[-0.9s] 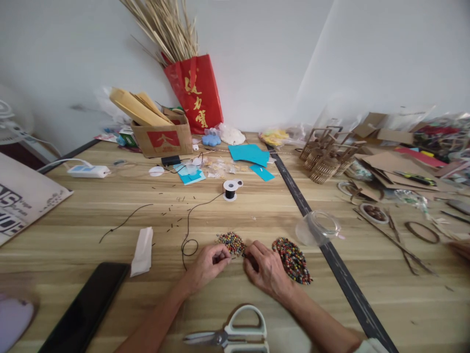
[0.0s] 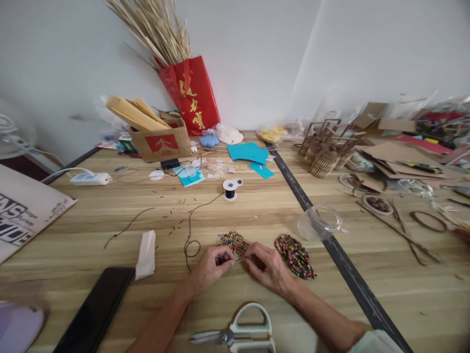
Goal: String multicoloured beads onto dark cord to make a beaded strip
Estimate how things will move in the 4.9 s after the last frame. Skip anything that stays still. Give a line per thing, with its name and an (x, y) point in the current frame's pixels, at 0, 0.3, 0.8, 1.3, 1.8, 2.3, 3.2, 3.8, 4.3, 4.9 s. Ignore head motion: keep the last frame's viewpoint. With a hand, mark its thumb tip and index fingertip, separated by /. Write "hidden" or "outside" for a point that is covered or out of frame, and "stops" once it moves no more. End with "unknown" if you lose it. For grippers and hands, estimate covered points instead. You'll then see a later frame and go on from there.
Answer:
right hand: (249, 259)/(247, 263) (246, 266)/(245, 267) (245, 266)/(243, 266) (244, 267)/(242, 267) (245, 268)/(242, 268) (245, 267)/(241, 267) (245, 267)/(242, 269) (246, 269)/(244, 270) (245, 269)/(244, 271) (242, 270)/(242, 270)

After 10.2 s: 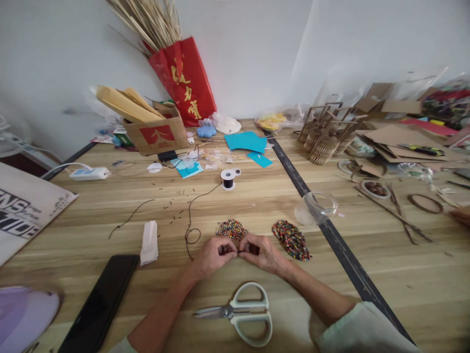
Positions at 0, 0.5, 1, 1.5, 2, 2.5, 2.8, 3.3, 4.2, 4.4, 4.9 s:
small dark bead: (239, 254) (238, 251) (239, 250) (230, 256) (220, 263) (219, 263) (217, 259) stops
left hand: (235, 255)/(236, 257) (235, 253)/(235, 255) (236, 254)/(235, 255) (235, 244)/(237, 250) (238, 253)/(237, 253) (236, 250)/(232, 251) (232, 244)/(226, 245) (230, 243)/(225, 245) (230, 246)/(228, 248) stops
right hand: (240, 255)/(242, 255) (240, 253)/(240, 254) (241, 250)/(239, 253) (242, 255)/(238, 257) (242, 253)/(237, 256) (252, 233)/(250, 235) (252, 231)/(251, 234) (250, 244)/(246, 246) (234, 248)/(238, 246) stops

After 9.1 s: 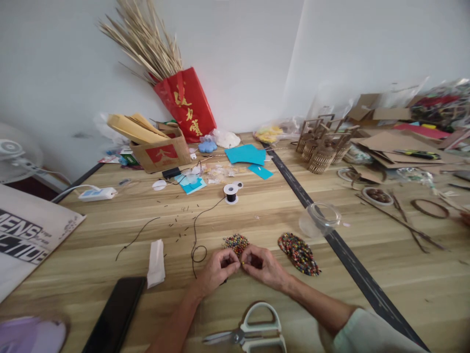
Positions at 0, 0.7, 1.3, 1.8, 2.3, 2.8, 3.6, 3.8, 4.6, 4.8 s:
small yellow bead: (242, 264) (241, 265) (241, 266) (240, 265) (234, 271) (227, 278) (226, 281) (226, 280) (223, 281) (223, 281)
right hand: (243, 267)/(243, 266) (241, 268)/(243, 267) (240, 267)/(242, 267) (240, 267)/(242, 269) (241, 267)/(242, 271) (241, 267)/(243, 271) (243, 262)/(244, 269) (242, 265)/(243, 271) (251, 248)/(249, 263) (263, 232)/(259, 244)

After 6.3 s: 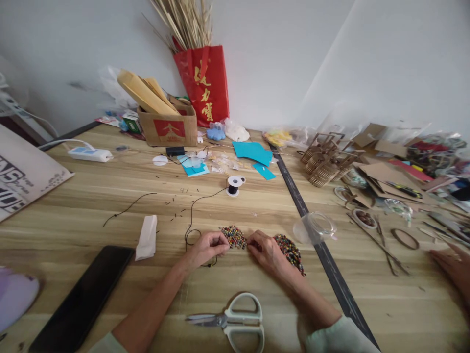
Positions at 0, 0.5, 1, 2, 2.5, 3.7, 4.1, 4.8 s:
left hand: (231, 249)/(226, 249) (231, 250)/(227, 251) (233, 256)/(230, 257) (231, 257)/(230, 259) stops
right hand: (251, 246)/(247, 248) (242, 254)/(240, 256) (236, 261)/(237, 261) stops

